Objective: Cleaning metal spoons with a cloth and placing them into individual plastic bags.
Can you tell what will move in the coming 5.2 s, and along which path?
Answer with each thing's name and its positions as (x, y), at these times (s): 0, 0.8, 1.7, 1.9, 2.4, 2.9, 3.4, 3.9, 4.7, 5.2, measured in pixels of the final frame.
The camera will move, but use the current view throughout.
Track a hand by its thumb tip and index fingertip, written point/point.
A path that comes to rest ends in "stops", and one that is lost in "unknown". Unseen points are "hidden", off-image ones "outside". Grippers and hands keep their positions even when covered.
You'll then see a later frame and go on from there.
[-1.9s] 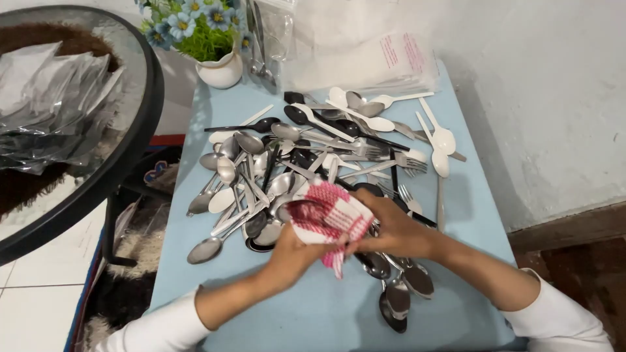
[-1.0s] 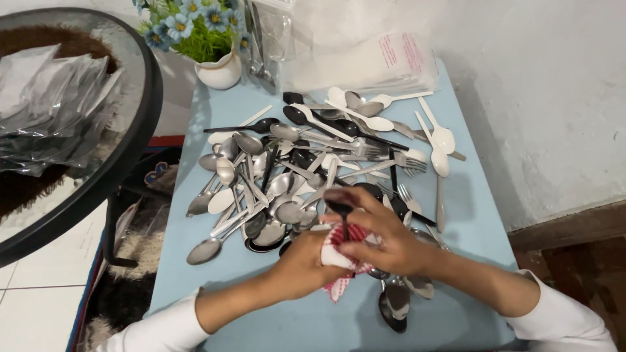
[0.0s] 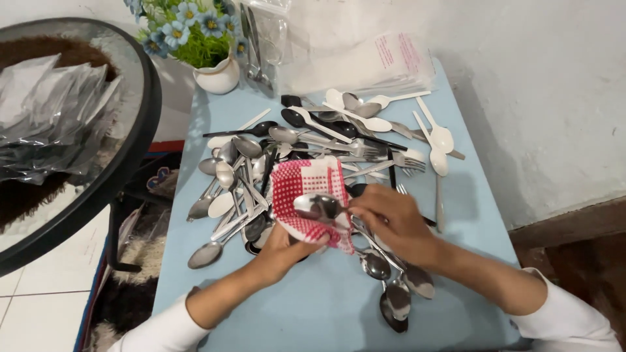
red and white checkered cloth: (311, 198) (314, 246) (313, 212) (311, 210) (304, 206) (295, 194) (296, 201) (311, 212) (338, 259) (348, 268)
metal spoon: (347, 209) (359, 248) (336, 223) (333, 221) (334, 211) (325, 215) (311, 208) (292, 195) (351, 226) (405, 134)
left hand: (333, 237)/(330, 211) (311, 269)/(326, 256) (326, 226)/(325, 213) (320, 220)/(317, 211) (310, 204)/(304, 192) (309, 209)/(298, 195) (317, 213)/(311, 205) (320, 221)/(320, 210) (349, 266)/(345, 256) (358, 294)/(360, 241)
right hand: (355, 208)/(346, 207) (358, 245)/(358, 249) (337, 234)/(336, 253) (338, 225)/(336, 242) (350, 215)/(344, 231) (337, 228)/(327, 237) (339, 227)/(343, 256) (336, 258)/(337, 246) (338, 234)/(314, 229) (392, 141)/(370, 146)

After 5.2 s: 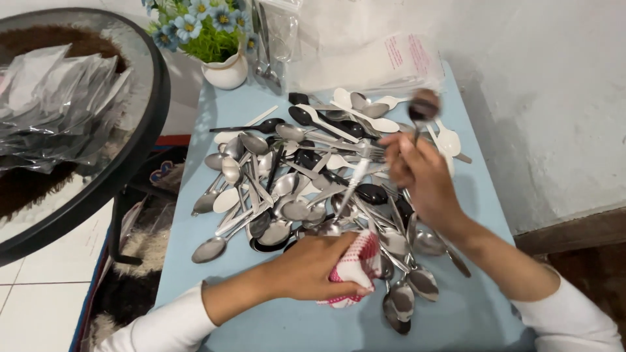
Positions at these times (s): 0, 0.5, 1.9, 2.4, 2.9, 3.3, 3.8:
metal spoon: (416, 135) (380, 73) (419, 34) (395, 71) (398, 78) (388, 88) (328, 138)
clear plastic bag: (366, 63) (366, 63) (337, 84) (332, 100) (332, 105) (327, 113) (333, 133)
left hand: (364, 294)/(366, 241) (362, 278)/(361, 237) (330, 91)/(324, 106) (322, 104)/(305, 116) (323, 106)/(309, 116) (324, 107)/(306, 116) (345, 114)/(345, 129)
right hand: (403, 142)/(380, 146) (388, 82)/(372, 64) (401, 63)/(419, 32) (408, 89)/(394, 77) (413, 85)/(405, 82) (411, 95)/(401, 96) (387, 126)/(380, 101)

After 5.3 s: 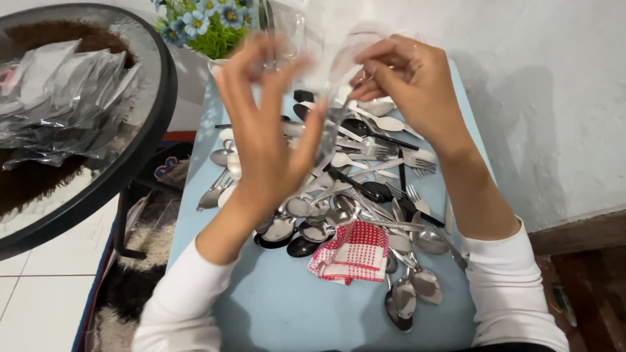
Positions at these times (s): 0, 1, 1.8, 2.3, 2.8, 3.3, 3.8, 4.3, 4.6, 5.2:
red and white checkered cloth: (352, 252) (344, 218) (303, 174) (338, 201) (326, 226) (325, 222) (322, 214) (327, 218) (326, 217) (349, 243)
metal spoon: (333, 122) (361, 109) stops
clear plastic bag: (340, 98) (373, 101) stops
metal spoon: hidden hidden (402, 184) (364, 209) (352, 234) (353, 234) (360, 220) (360, 225) (362, 222) (372, 231)
left hand: (324, 92)/(307, 60) (331, 213)/(327, 197) (295, 176)/(292, 161) (318, 239)/(331, 179) (334, 242)/(341, 210) (319, 228)/(337, 207) (333, 223)/(344, 199) (341, 227)/(342, 211) (337, 220)/(338, 207) (338, 232)/(338, 228)
right hand: (364, 63)/(356, 62) (388, 205)/(386, 194) (423, 193)/(406, 181) (374, 223)/(363, 225) (354, 251)/(351, 266) (361, 245)/(346, 249) (377, 235)/(364, 220) (366, 246)/(355, 238) (375, 239)/(363, 227) (399, 244)/(375, 240)

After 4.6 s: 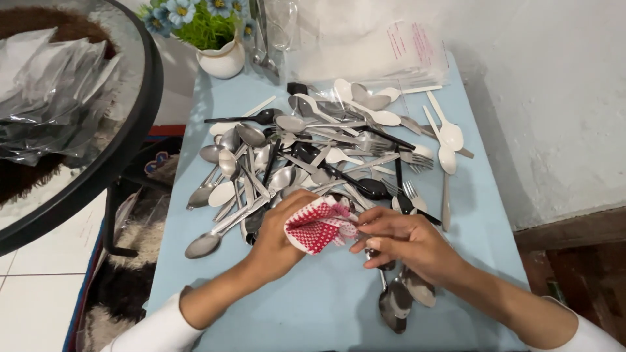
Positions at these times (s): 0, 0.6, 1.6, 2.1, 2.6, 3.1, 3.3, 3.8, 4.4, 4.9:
red and white checkered cloth: (319, 224) (342, 251) (329, 252) (307, 227) (319, 224) (336, 248) (328, 230) (309, 218) (329, 238) (340, 250)
metal spoon: (357, 227) (367, 237) (365, 243) (346, 232) (344, 231) (347, 243) (342, 228) (318, 220) (317, 220) (322, 219)
left hand: (331, 226)/(331, 212) (331, 239)/(331, 234) (337, 251)/(334, 229) (323, 241)/(308, 212) (335, 235)/(335, 220) (352, 258)/(348, 243) (339, 243)/(335, 230) (322, 228)/(323, 220) (343, 248)/(342, 230) (355, 260)/(353, 250)
right hand: (371, 245)/(357, 231) (395, 251)/(370, 247) (396, 250)/(373, 244) (371, 247)/(357, 247) (363, 248)/(354, 244) (359, 259)/(352, 230) (358, 254)/(352, 227) (358, 254)/(366, 262) (352, 272)/(362, 259) (353, 266)/(354, 242)

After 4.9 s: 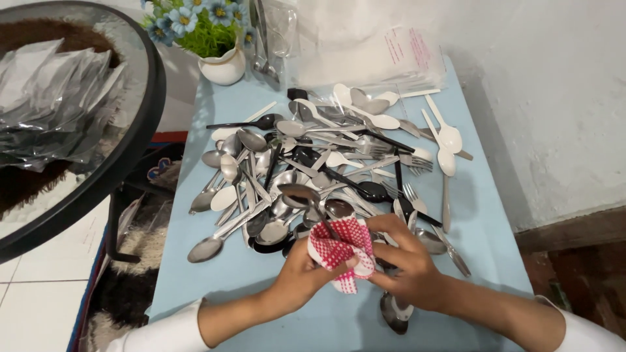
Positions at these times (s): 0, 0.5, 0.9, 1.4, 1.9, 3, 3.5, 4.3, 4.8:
red and white checkered cloth: (341, 250) (359, 286) (358, 267) (337, 262) (338, 248) (327, 235) (306, 209) (336, 245) (335, 243)
metal spoon: (324, 220) (370, 255) (442, 194) (364, 260) (358, 239) (351, 238) (340, 231) (350, 250) (334, 234)
left hand: (356, 260)/(354, 250) (352, 295)/(375, 253) (356, 282)/(360, 271) (349, 265)/(353, 249) (317, 243)/(322, 237) (340, 244)/(339, 226) (320, 217)/(319, 192) (348, 255)/(348, 239) (348, 257)/(352, 246)
right hand: (354, 266)/(355, 242) (365, 262)/(343, 257) (436, 203)/(409, 209) (362, 273)/(374, 281) (369, 252)/(361, 240) (366, 247)/(358, 263) (362, 264)/(342, 243) (356, 278)/(351, 270) (362, 309)/(362, 243)

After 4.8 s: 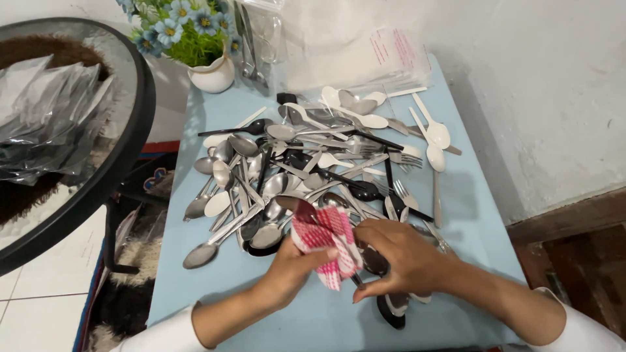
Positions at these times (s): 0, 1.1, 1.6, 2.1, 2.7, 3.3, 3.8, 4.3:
red and white checkered cloth: (326, 242) (349, 271) (346, 274) (333, 267) stops
metal spoon: (344, 112) (344, 112) (344, 112) (344, 112) (338, 115) (379, 172) (345, 164) (302, 148)
clear plastic bag: (356, 104) (356, 104) (356, 104) (353, 103) (351, 97) (380, 140) (356, 118) (326, 116)
metal spoon: (325, 233) (351, 241) (396, 98) (387, 91) (394, 56) (416, 86) (423, 29) (413, 61)
left hand: (338, 254)/(343, 243) (354, 279)/(351, 268) (352, 281)/(349, 239) (332, 253)/(342, 234) (306, 78)/(305, 52) (360, 143)/(370, 80) (336, 105)/(332, 103) (325, 99)/(318, 103)
right hand: (355, 305)/(353, 240) (353, 247)/(336, 241) (385, 104)/(395, 117) (371, 98)/(389, 87) (373, 76)/(379, 76) (387, 117)/(379, 82) (420, 71)/(421, 45) (439, 74)/(411, 60)

